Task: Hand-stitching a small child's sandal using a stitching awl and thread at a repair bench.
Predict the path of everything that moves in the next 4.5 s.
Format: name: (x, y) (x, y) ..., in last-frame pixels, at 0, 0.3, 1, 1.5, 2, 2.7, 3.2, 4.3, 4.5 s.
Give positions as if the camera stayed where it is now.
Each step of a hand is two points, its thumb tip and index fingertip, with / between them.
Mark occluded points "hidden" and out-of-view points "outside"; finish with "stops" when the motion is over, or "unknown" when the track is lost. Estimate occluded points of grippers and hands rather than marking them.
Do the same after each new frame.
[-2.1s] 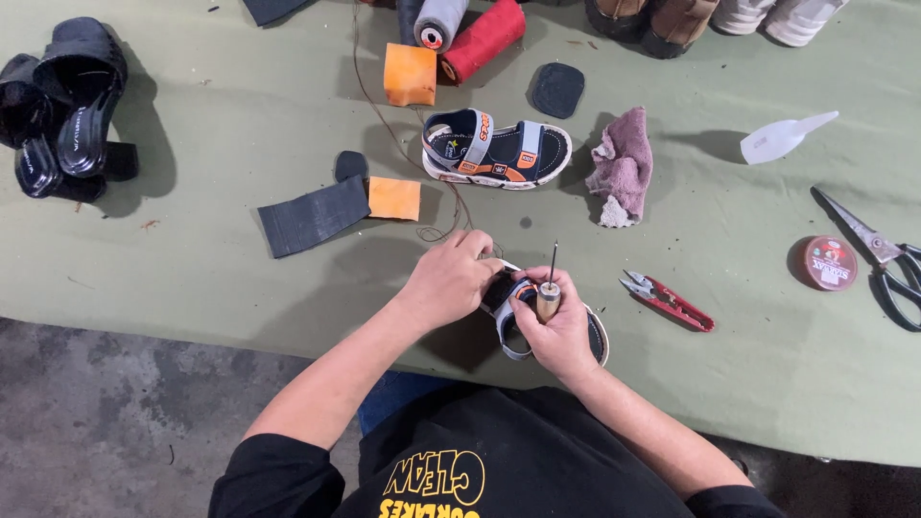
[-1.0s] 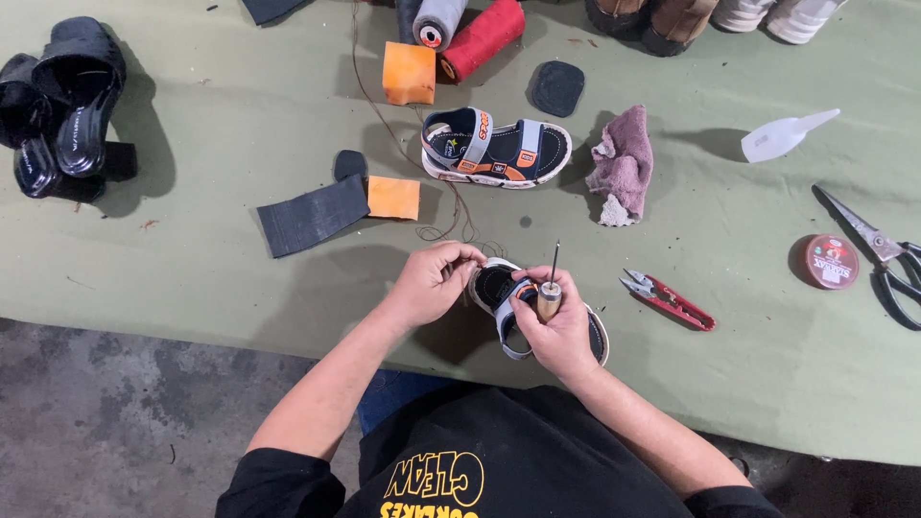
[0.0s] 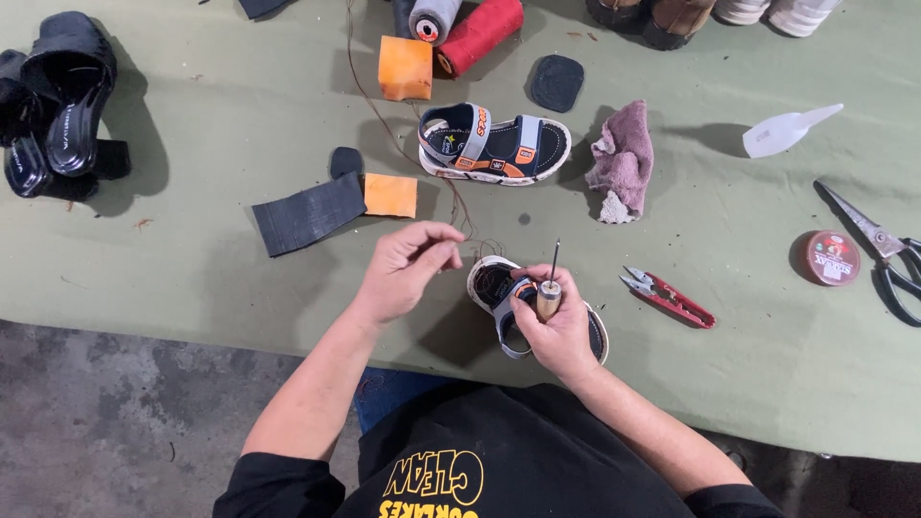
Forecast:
left hand: (450, 247)/(463, 242) (453, 269)/(452, 267) (477, 280)/(468, 285) (466, 277)/(457, 272) (486, 246)/(465, 250) (481, 292)/(495, 271) (483, 282)/(511, 272) (483, 281)/(494, 280) (481, 277)/(493, 276)

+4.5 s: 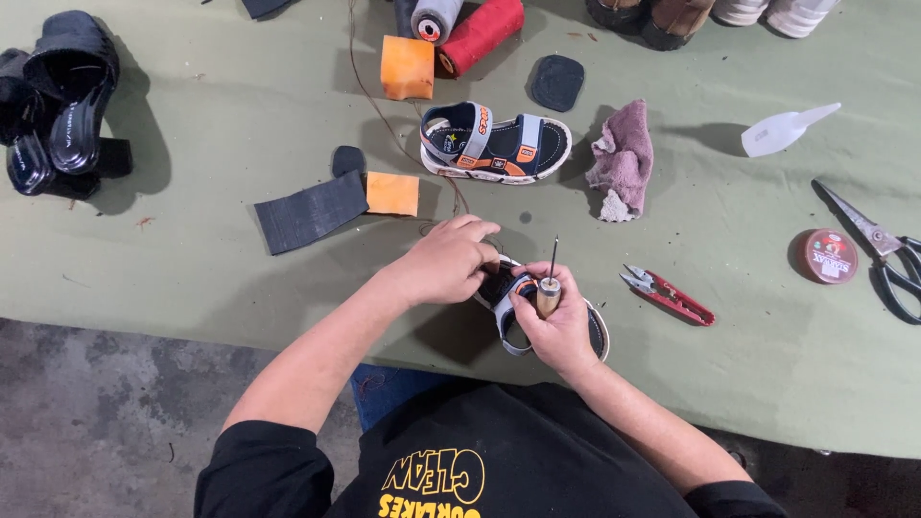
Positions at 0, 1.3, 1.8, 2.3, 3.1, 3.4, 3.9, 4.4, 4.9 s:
left hand: (481, 275)/(492, 274) (494, 265)/(486, 271) (476, 274)/(480, 265) (490, 274)/(493, 273) (488, 267)/(492, 279) (484, 261)/(476, 265) (491, 277)/(477, 269) (484, 286)/(475, 281) (486, 279)/(493, 268)

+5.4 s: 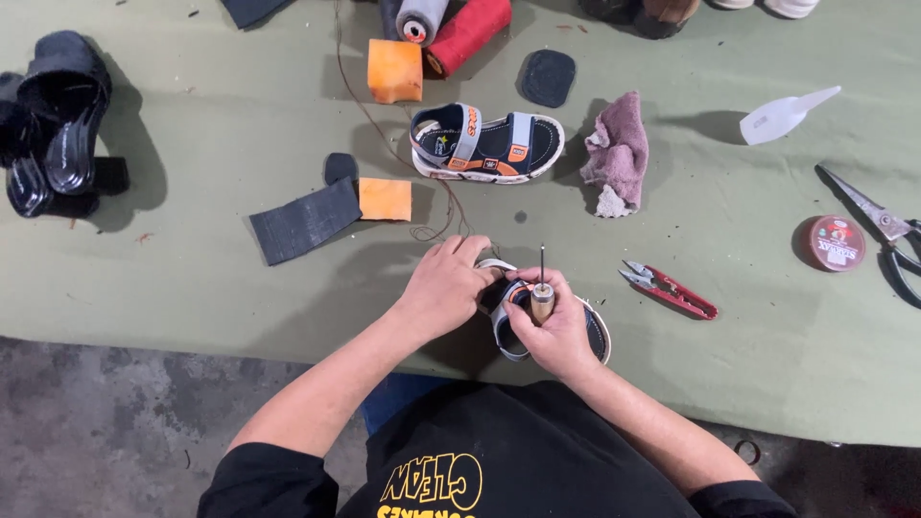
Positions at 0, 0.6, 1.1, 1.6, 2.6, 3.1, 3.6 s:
wooden-handled stitching awl: (543, 294) (538, 289) (541, 289) (561, 294) (562, 291) (555, 289) (550, 276)
left hand: (482, 281)/(489, 284) (496, 271)/(490, 272) (468, 251)/(467, 253) (447, 250)/(450, 254) (432, 293)/(429, 297) (482, 388)/(477, 396) (483, 395)/(498, 383)
right hand: (507, 304)/(521, 275) (506, 307)/(518, 277) (506, 307)/(519, 275) (527, 303)/(540, 276) (527, 302)/(542, 273) (521, 303)/(533, 284) (516, 292)/(531, 263)

